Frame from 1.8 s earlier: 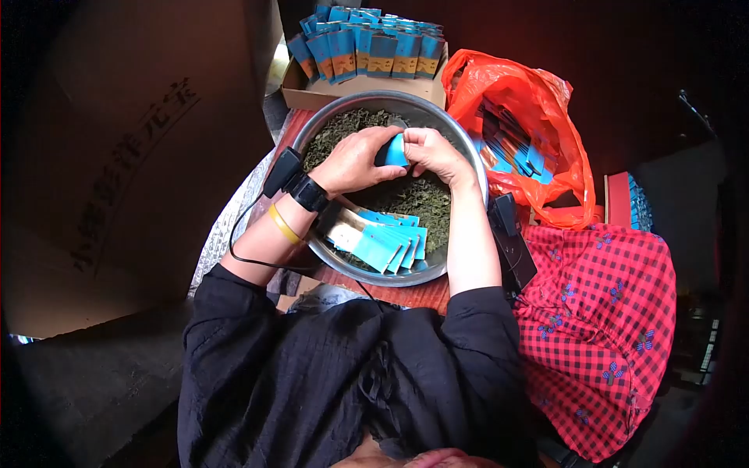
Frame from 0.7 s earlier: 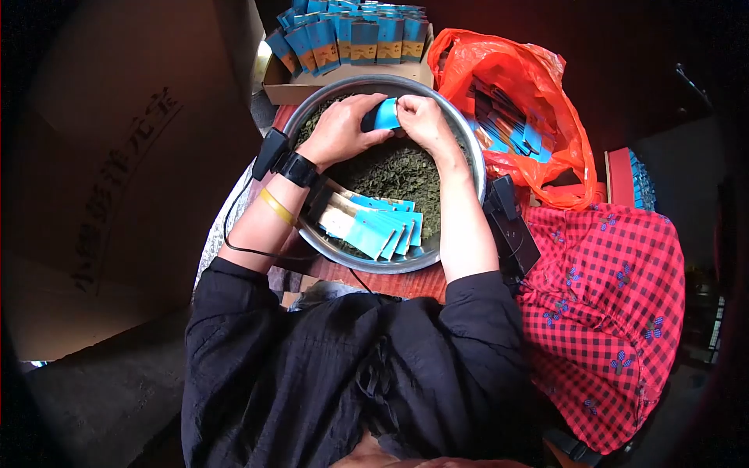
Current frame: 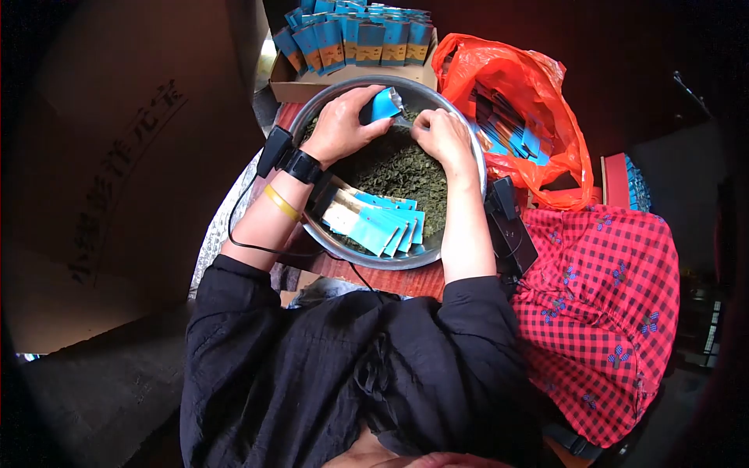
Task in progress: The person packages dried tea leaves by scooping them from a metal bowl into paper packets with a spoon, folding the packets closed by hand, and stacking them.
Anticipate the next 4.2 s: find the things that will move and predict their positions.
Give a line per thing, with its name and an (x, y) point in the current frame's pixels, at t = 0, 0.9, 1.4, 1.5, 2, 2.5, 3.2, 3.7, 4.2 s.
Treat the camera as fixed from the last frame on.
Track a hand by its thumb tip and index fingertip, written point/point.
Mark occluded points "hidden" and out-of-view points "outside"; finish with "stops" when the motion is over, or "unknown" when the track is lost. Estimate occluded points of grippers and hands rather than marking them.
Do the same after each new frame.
clear plastic spoon: (405, 121) (399, 120) (402, 121) (413, 114) (399, 98) (398, 99) (395, 100) (411, 99) (426, 97)
right hand: (418, 126)/(421, 122) (402, 107)/(399, 106) (407, 103)/(402, 110) (426, 96)/(418, 105) (408, 92)/(409, 90) (403, 117)/(407, 119) (409, 92)/(408, 90) (403, 112)/(404, 116) (448, 82)/(439, 85)

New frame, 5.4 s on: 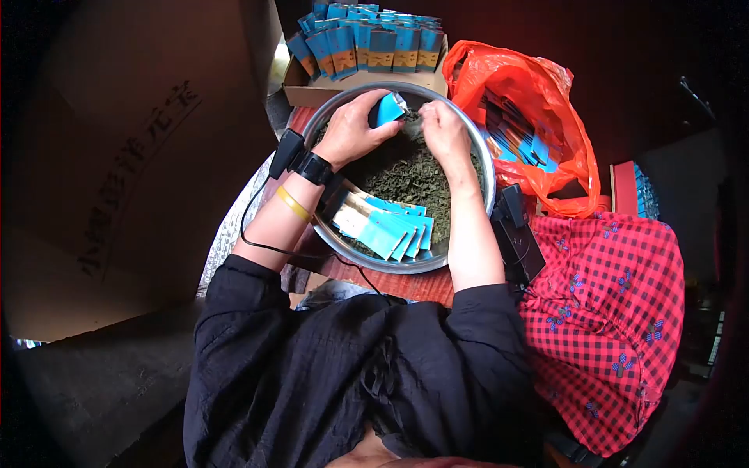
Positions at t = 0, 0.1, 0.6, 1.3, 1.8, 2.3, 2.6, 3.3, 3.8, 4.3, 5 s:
clear plastic spoon: (414, 119) (427, 113) hidden hidden (412, 94) (409, 105) (457, 123) (446, 118) (405, 137) stops
blue and gold paper packet: (389, 110) (390, 111) (388, 110) (387, 113) (373, 100) (389, 114) (394, 114) (392, 120) (402, 112) (398, 109) (384, 112)
left hand: (398, 125)/(387, 93) (399, 125)/(389, 92) (389, 121)/(388, 92) (389, 121)/(386, 92) (382, 105)/(372, 81) (392, 123)/(386, 92) (395, 126)/(393, 93) (392, 132)/(391, 109) (387, 114)/(388, 106) (382, 103)/(378, 95) (386, 104)/(383, 101)
right hand: (427, 106)/(427, 108) (447, 96)/(442, 98) (421, 100)/(423, 100) (419, 102)/(425, 101) (433, 101)/(434, 105) (419, 104)/(425, 100) (396, 112)/(399, 108) (389, 129)/(388, 113) (409, 118)/(406, 102) (401, 113)/(406, 99) (392, 114)/(395, 112)

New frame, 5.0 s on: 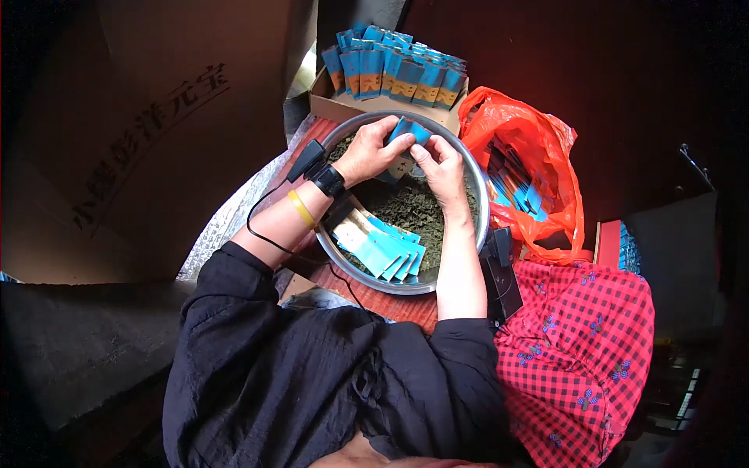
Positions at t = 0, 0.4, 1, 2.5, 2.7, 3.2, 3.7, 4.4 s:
clear plastic spoon: (418, 171) hidden hidden (457, 157) (455, 155) (429, 168) (425, 169) (431, 173)
blue and gold paper packet: (406, 143) (403, 156) (409, 142) (359, 72) (360, 76) (371, 75) (385, 75) (385, 75)
blue and gold paper packet: (363, 247) (363, 247) (363, 247) (363, 247) (363, 247) (363, 247) (363, 247) (400, 173)
left hand: (409, 137)/(406, 133) (409, 134)/(395, 142) (402, 124)/(399, 125) (370, 59)/(367, 60) (375, 63)/(372, 62) (404, 89)/(405, 87) (406, 215)/(415, 202) (423, 148)/(419, 146)
right hand: (412, 146)/(415, 146) (412, 142)/(410, 144) (412, 146)/(417, 150) (410, 148)/(412, 136) (410, 151)/(410, 137) (447, 153)/(446, 148) (443, 150)/(443, 145) (437, 139)/(425, 141)

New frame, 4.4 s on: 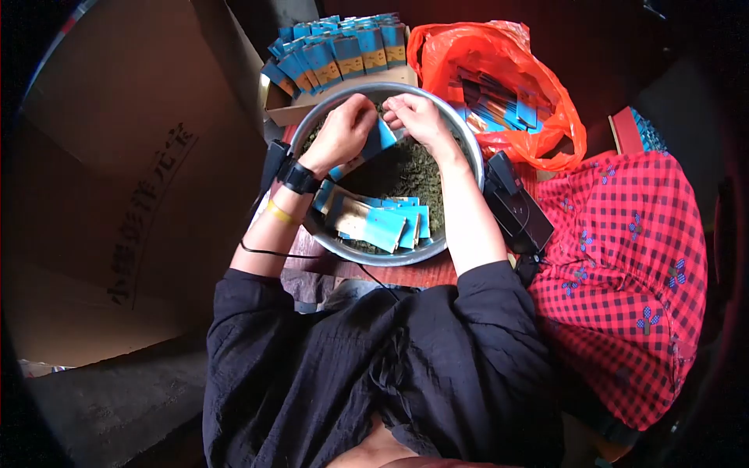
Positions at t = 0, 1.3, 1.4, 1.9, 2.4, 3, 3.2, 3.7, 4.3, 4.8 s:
clear plastic spoon: (400, 132) hidden hidden hidden hidden (419, 107) (419, 106) (404, 126) (397, 124) (417, 99)
blue and gold paper packet: (365, 146) (380, 112) (379, 111) (384, 120) (385, 122) (387, 131) (387, 128) (378, 120) stops
left hand: (374, 113)/(371, 113) (393, 128)/(370, 94) (391, 127)/(369, 95) (389, 136)/(377, 103) (388, 138)/(381, 104) (392, 147)/(388, 112) (391, 143)/(385, 112) (383, 132)/(375, 104) (381, 129)/(372, 103) (381, 129)/(368, 100)
right hand: (389, 98)/(382, 105) (397, 89)/(384, 97) (393, 90)/(382, 98) (389, 116)/(392, 126) (387, 118)/(386, 125) (384, 133)/(379, 132) (384, 121)/(384, 130) (408, 115)/(427, 122) (398, 117)/(403, 116) (432, 79)/(430, 86)

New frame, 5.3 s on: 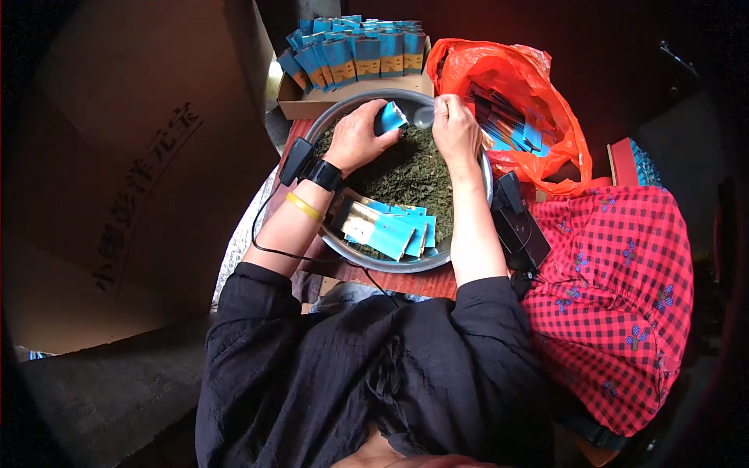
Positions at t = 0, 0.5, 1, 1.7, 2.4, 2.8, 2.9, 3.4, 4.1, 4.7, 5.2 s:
clear plastic spoon: (426, 116) (415, 129) (405, 109) (426, 123) (399, 107) (420, 103) (422, 119) (440, 111) (443, 108) (445, 104) (446, 100)
blue and gold paper packet: (390, 118) (390, 118) (390, 118) (390, 118) (389, 116) (388, 115) (388, 116) (393, 118) (405, 116) (398, 124) (382, 56)
left hand: (397, 132)/(385, 102) (397, 131)/(386, 103) (397, 132)/(385, 102) (399, 131)/(386, 100) (397, 130)/(387, 99) (400, 130)/(386, 99) (400, 130)/(387, 100) (398, 134)/(391, 101) (393, 114)/(392, 107) (391, 107)/(390, 103) (373, 50)/(373, 51)
right hand: (438, 99)/(441, 99) (427, 110)/(425, 115) (420, 100)/(422, 99) (441, 107)/(438, 111) (408, 105)/(411, 102) (438, 96)/(439, 96) (437, 104)/(441, 102) (395, 129)/(398, 119) (409, 131)/(406, 123) (410, 114)/(407, 106) (407, 113)/(408, 94)

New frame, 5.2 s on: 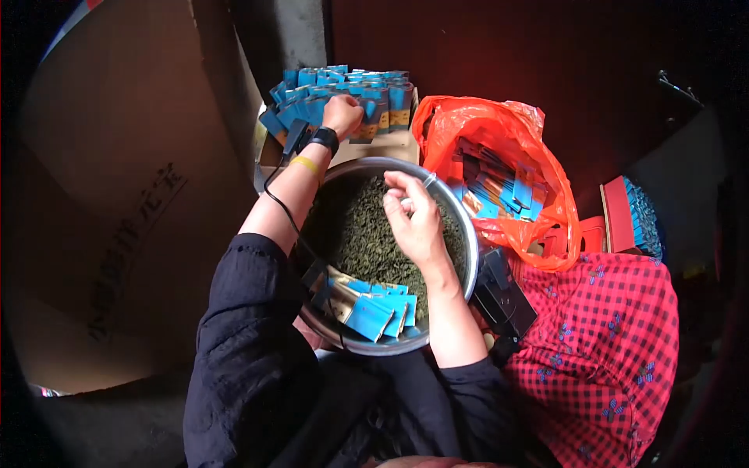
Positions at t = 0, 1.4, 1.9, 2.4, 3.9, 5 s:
clear plastic spoon: (428, 180) (429, 182) (432, 184) (428, 186) (430, 185) (403, 197)
blue and gold paper packet: (366, 117) (350, 121) stops
blue and gold paper packet: (356, 311) (359, 310) (380, 237) (373, 197) (391, 213) (377, 199)
left hand: (358, 109)/(359, 109) (360, 320)/(373, 299) (378, 225)/(377, 222) (364, 184)/(365, 183) (395, 233)/(391, 197) (382, 212)/(376, 184)
right hand: (387, 197)/(389, 174) (395, 191)/(390, 183) (399, 185)/(390, 182) (396, 182)/(381, 183) (395, 204)/(388, 196) (414, 197)/(419, 194)

